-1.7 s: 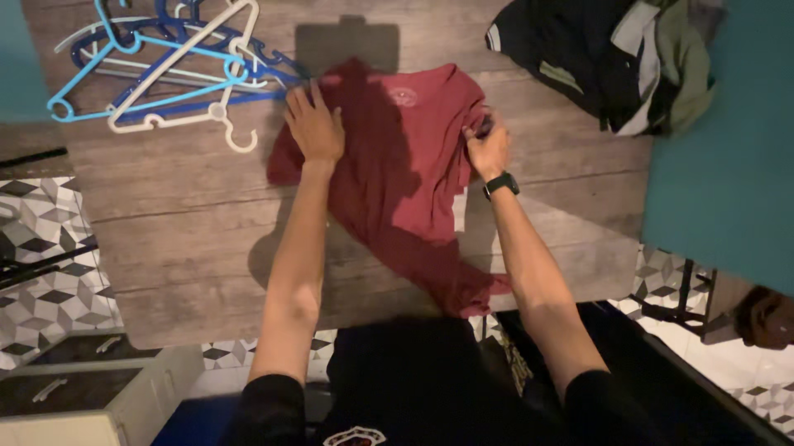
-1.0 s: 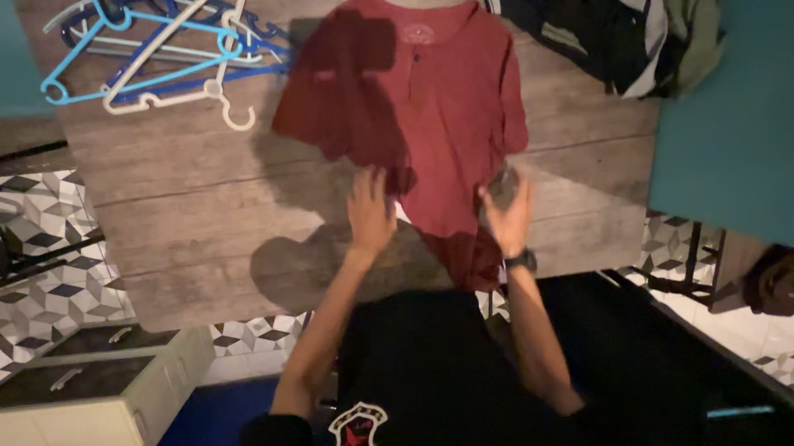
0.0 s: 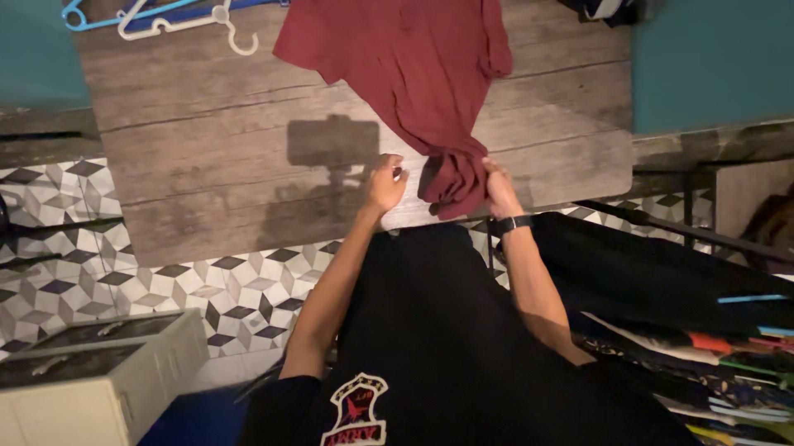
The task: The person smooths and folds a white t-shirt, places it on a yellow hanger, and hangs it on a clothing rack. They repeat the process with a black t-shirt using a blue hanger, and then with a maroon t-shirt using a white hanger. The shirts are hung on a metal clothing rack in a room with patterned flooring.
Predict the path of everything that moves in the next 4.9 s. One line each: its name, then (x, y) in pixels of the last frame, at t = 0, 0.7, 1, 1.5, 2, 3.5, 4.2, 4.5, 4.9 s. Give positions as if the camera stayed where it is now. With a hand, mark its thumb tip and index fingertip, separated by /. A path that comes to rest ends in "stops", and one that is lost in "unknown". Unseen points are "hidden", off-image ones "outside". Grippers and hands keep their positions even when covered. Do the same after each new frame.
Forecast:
maroon t-shirt: (416, 62) (428, 79) (414, 87) (396, 88) (386, 97) (383, 87) (376, 73) stops
left hand: (410, 171)/(403, 156) (412, 170)/(408, 172) (369, 188)/(364, 195) (319, 202)/(314, 210) (362, 181)/(342, 152) (294, 68)/(278, 44) (296, 70)/(279, 45) (297, 69)/(278, 46) (298, 12)/(277, 3)
right hand: (486, 157)/(477, 153) (500, 152)/(493, 154) (495, 151)/(503, 145) (490, 171)/(505, 159) (426, 161)/(441, 127) (462, 33)/(467, 29) outside outside (405, 73)/(418, 42)

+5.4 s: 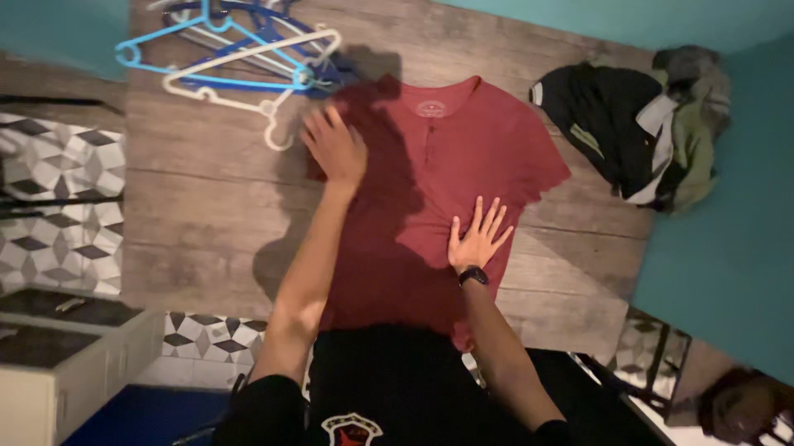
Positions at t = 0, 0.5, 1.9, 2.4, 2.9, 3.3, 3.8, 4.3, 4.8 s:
white plastic hanger: (258, 74) (258, 74) (267, 66) (261, 84) (244, 73) (235, 132) (407, 233) (485, 298) (477, 276)
left hand: (352, 126)/(329, 103) (348, 275)/(330, 246) (227, 82)/(201, 48) (212, 83)/(205, 71) (186, 126)/(179, 109) (199, 202)/(208, 191) (371, 293)/(378, 284) (432, 343)/(438, 333) (362, 233)/(348, 212)
right hand: (456, 219)/(482, 197) (461, 222)/(491, 196) (353, 237)/(414, 207) (349, 234)/(411, 204) (349, 239)/(410, 208) (361, 241)/(423, 209) (430, 312)/(432, 280) (515, 333)/(506, 326) (507, 293)/(503, 285)

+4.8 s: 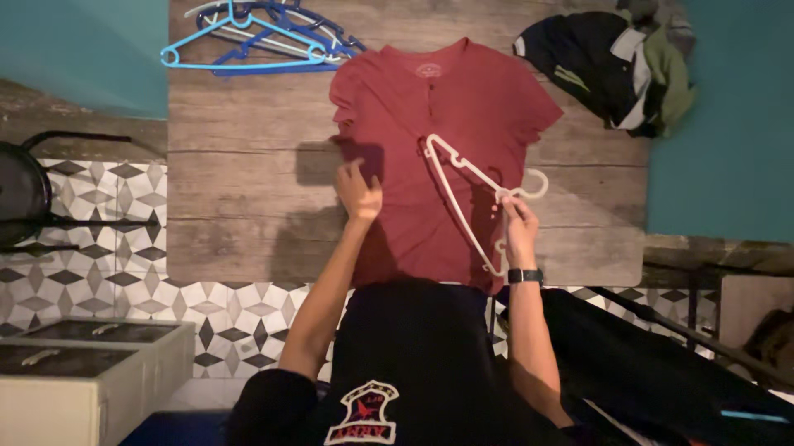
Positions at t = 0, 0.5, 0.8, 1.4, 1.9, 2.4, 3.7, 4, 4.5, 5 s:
maroon t-shirt: (434, 161) (426, 164) (421, 157) (415, 172) (424, 172) (427, 174) (429, 178) (432, 177) (435, 178) (439, 180)
white plastic hanger: (478, 202) (446, 193) (450, 182) (492, 55) (479, 21) (476, 6) (429, 78) (435, 90) (454, 77) (451, 94)
left hand: (375, 179)/(362, 159) (347, 118)/(337, 106) (306, 101)/(290, 98) (436, 103)/(427, 70) (442, 94)/(441, 83) (457, 104)/(446, 100) (475, 144)/(471, 125) (470, 140)/(472, 114) (436, 121)/(423, 133) (407, 110)/(406, 83)
right hand: (506, 200)/(501, 196) (469, 177)/(466, 180) (474, 169)/(471, 170) (519, 76)/(517, 73) (511, 48)/(509, 45) (509, 24)/(507, 22) (461, 89)/(464, 85) (469, 95)/(469, 93) (486, 93)/(486, 89) (488, 104)/(493, 101)

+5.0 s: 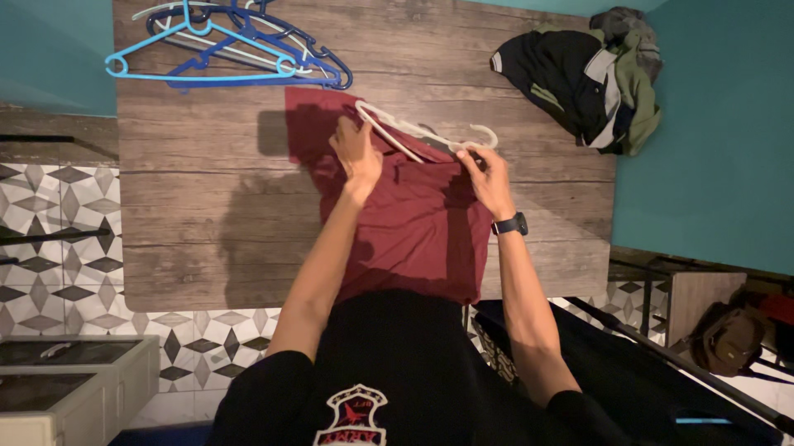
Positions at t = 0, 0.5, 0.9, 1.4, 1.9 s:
white plastic hanger: (419, 140) (421, 142) (423, 143) (429, 151) (439, 133)
left hand: (372, 150)/(370, 121) (354, 127)/(349, 123) (356, 119)/(350, 116) (354, 111)/(352, 111) (373, 121)/(377, 91)
right hand: (460, 154)/(465, 148) (463, 160)/(467, 155) (468, 162)/(472, 157) (461, 168)/(461, 161) (475, 143)/(479, 139)

